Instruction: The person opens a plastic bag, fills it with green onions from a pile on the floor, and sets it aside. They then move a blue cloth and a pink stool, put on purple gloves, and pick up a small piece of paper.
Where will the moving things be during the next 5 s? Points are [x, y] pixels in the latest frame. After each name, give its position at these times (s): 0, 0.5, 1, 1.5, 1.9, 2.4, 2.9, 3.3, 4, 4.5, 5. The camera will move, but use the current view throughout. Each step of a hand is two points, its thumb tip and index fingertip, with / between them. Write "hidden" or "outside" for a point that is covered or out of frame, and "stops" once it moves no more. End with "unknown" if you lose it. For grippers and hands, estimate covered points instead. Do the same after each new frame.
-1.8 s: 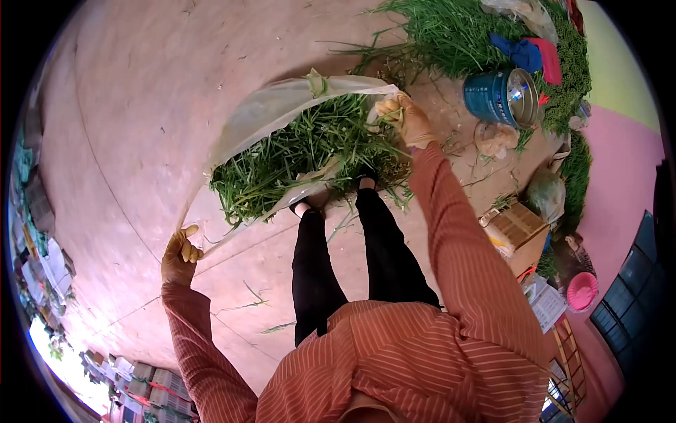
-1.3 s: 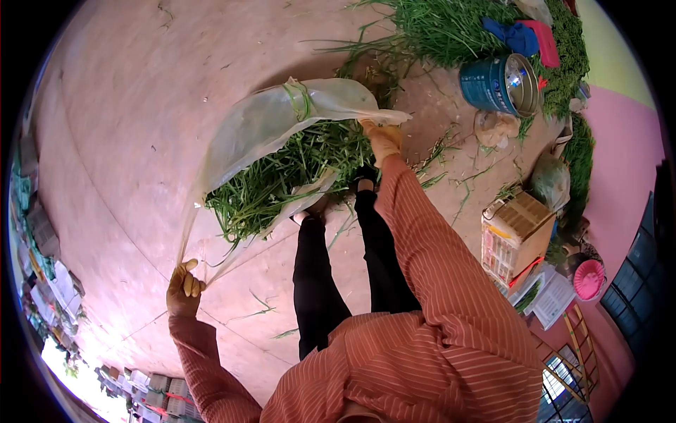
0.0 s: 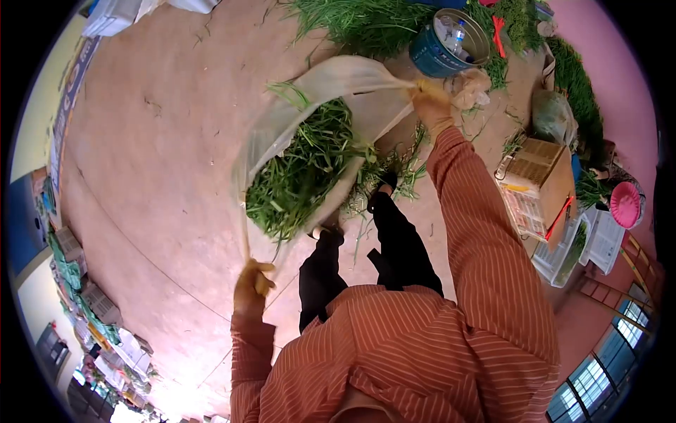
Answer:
large translucent plastic bag of greens: [304, 153] [311, 123] [338, 80] [337, 93] [340, 87] [333, 82] [327, 87] [333, 81] [329, 93] stops
blue metal bucket holding bottles: [449, 44] [449, 44] [449, 44] [444, 52] [459, 40] [511, 118] [506, 151] [493, 156] [492, 139] stops
left hand: [246, 262]/[260, 261] [120, 142]/[141, 132] [256, 103]/[274, 104] [317, 97]/[327, 104] [331, 88]/[344, 100] [333, 84]/[340, 100] [325, 96]/[328, 112] [342, 97]/[346, 107] [349, 116]/[345, 128] [377, 66]/[353, 67] outside
right hand: [410, 91]/[410, 89] [440, 16]/[430, 14] [411, 22]/[408, 20] [453, 74]/[447, 77] [474, 59]/[469, 59] [513, 141]/[512, 137] [506, 160]/[504, 158] [491, 167]/[489, 166] [470, 26]/[479, 18] outside outside

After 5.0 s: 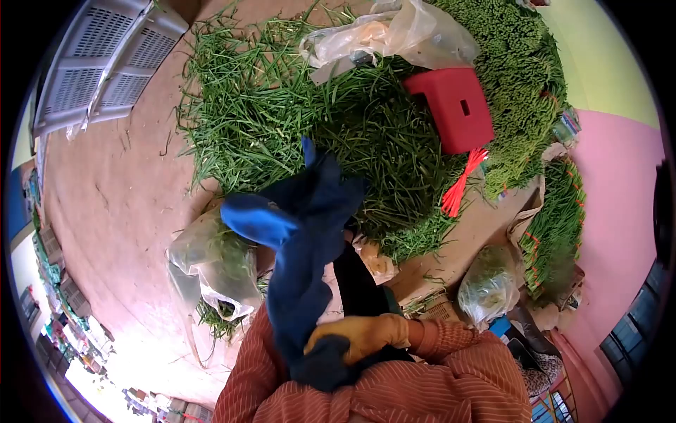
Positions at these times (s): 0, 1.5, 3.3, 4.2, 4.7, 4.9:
large translucent plastic bag of greens: [214, 270] [214, 270] hidden [210, 256] stops
blue cloth: [301, 249] [453, 138] stops
left hand: [279, 202]/[314, 178] [223, 357]/[208, 370] unknown
right hand: [344, 360]/[311, 344] [320, 230]/[316, 209] unknown

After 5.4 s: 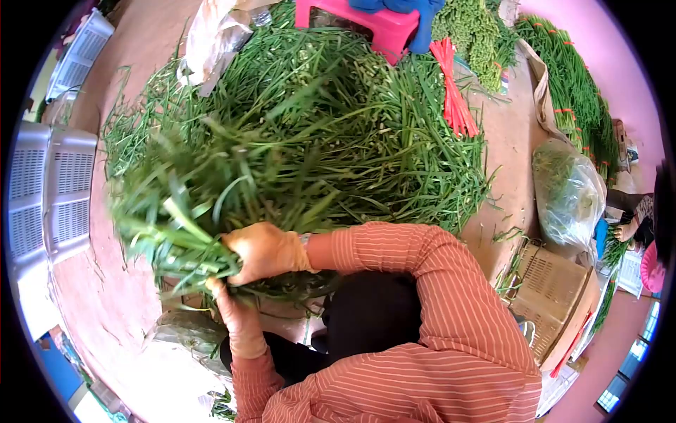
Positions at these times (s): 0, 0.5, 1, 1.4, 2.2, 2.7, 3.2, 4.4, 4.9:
blue metal bucket holding bottles: hidden hidden hidden hidden hidden hidden hidden [491, 339] [446, 348]
bunch of green onion leaves: [201, 211] [198, 237] [205, 248] [172, 247] [200, 239] [171, 296] hidden hidden hidden
left hand: [208, 280]/[219, 252] [215, 273]/[231, 260] [218, 271]/[220, 277] [238, 256]/[213, 245] [222, 391]/[217, 367] [206, 418]/[213, 408] [167, 353]/[149, 345] [197, 294]/[192, 274] [183, 322]/[180, 308]
right hand: [232, 280]/[225, 251] [236, 261]/[235, 227] [207, 251]/[188, 198] [178, 276]/[181, 246] [222, 247]/[221, 228] [135, 275]/[147, 272] [371, 205]/[391, 146] [457, 337]/[457, 324] [336, 209]/[337, 158]

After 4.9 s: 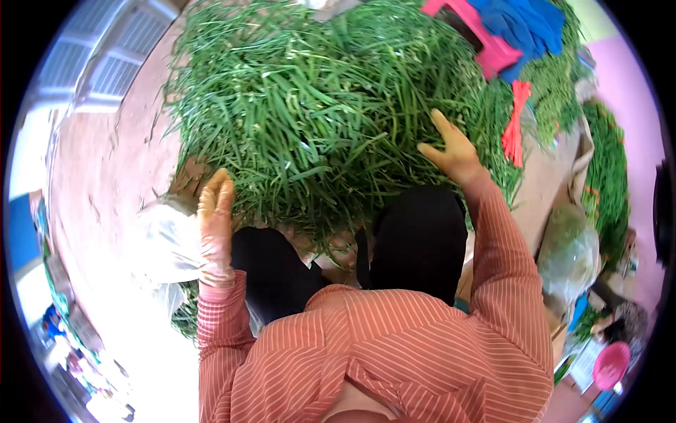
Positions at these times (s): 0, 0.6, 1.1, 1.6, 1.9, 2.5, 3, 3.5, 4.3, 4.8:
large translucent plastic bag of greens: [169, 259] [169, 259] [169, 259] [169, 259] [169, 259] [192, 291] [204, 308] [200, 308] [190, 292] [190, 268]
bunch of green onion leaves: hidden [294, 115] [287, 77] [294, 93] [296, 77] [72, 163] [173, 338] [185, 326] [171, 289] hidden
left hand: [228, 184]/[226, 172] [276, 139]/[270, 161] [345, 128]/[329, 118] [303, 143]/[292, 137] [167, 261]/[168, 243] [154, 346]/[165, 337] [150, 365]/[143, 357] [150, 376]/[142, 360] [168, 282]/[147, 280] [168, 275]/[166, 268]
right hand: [423, 149]/[438, 114] [312, 108]/[347, 85] [305, 123]/[329, 82] [315, 112]/[324, 101] [317, 57]/[307, 65] unknown

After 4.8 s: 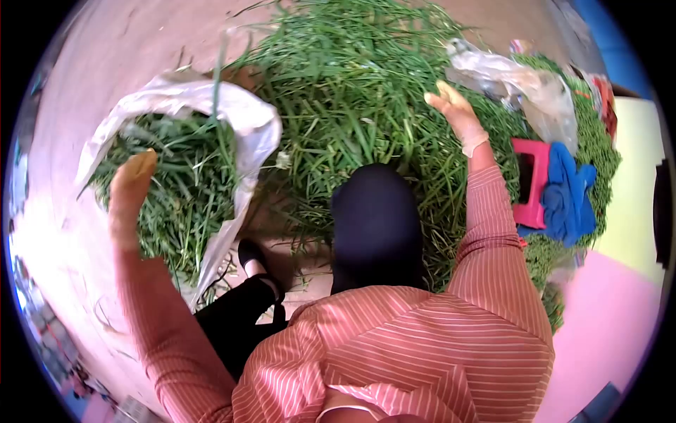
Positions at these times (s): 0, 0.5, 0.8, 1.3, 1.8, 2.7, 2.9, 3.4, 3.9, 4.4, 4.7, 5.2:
large translucent plastic bag of greens: [177, 174] [177, 174] [177, 174] [177, 174] [177, 174] [177, 174] [177, 174] [177, 174] [177, 174] [177, 174] [163, 236] [144, 210]
bunch of green onion leaves: hidden [363, 138] [359, 141] [382, 105] [408, 143] [392, 148] [398, 134] [408, 128] [385, 115] outside [68, 205] [122, 228]
left hand: [161, 162]/[161, 151] [298, 143]/[278, 142] [308, 146]/[295, 150] [371, 125]/[361, 103] [406, 174]/[397, 125] [357, 118]/[348, 114] [366, 132]/[365, 140] [398, 135]/[397, 129] [324, 56]/[307, 53] [104, 296]/[72, 306] [73, 331]/[71, 313] [74, 343]/[69, 323]
right hand: [427, 96]/[435, 86] [414, 133]/[441, 125] [386, 155]/[410, 137] [388, 152]/[376, 133] [406, 191]/[401, 181] [389, 179]/[381, 172] [385, 175]/[378, 168] [412, 161]/[394, 155] [444, 107]/[421, 95] unknown

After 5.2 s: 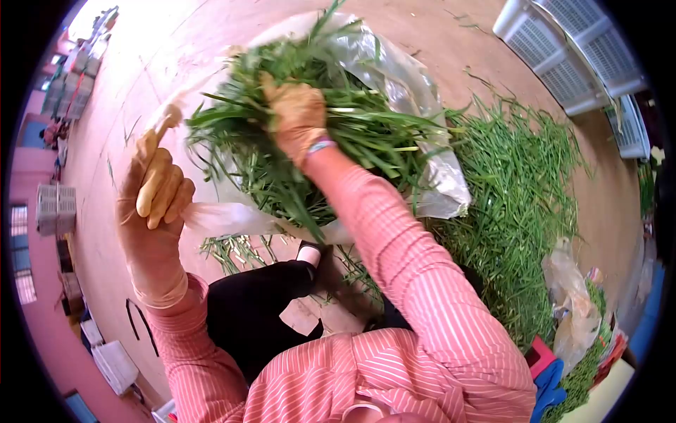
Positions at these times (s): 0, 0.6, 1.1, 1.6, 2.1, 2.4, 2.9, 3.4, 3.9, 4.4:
large translucent plastic bag of greens: [327, 137] [312, 142] [365, 145] [423, 178] stops
bunch of green onion leaves: [290, 122] [285, 138] [294, 148] hidden hidden hidden hidden hidden hidden hidden
bunch of green onion leaves: hidden hidden hidden hidden hidden [457, 343] [520, 279] [483, 252] [494, 259] [494, 253]
left hand: [140, 147]/[167, 124] [134, 175]/[150, 162] [141, 172]/[157, 142] [303, 100]/[279, 82] [484, 234]/[491, 217] [466, 289]/[454, 272] [483, 267]/[474, 272] [452, 269]/[446, 246] [455, 309]/[461, 292] [465, 252]/[453, 257]
right hand: [279, 115]/[270, 85] [280, 92]/[275, 89] [272, 165]/[272, 159] [514, 271]/[530, 269] [454, 383]/[442, 392] [456, 375]/[448, 377] [500, 295]/[506, 284] [461, 279]/[453, 272] [472, 287]/[494, 291] [474, 283]/[477, 276]

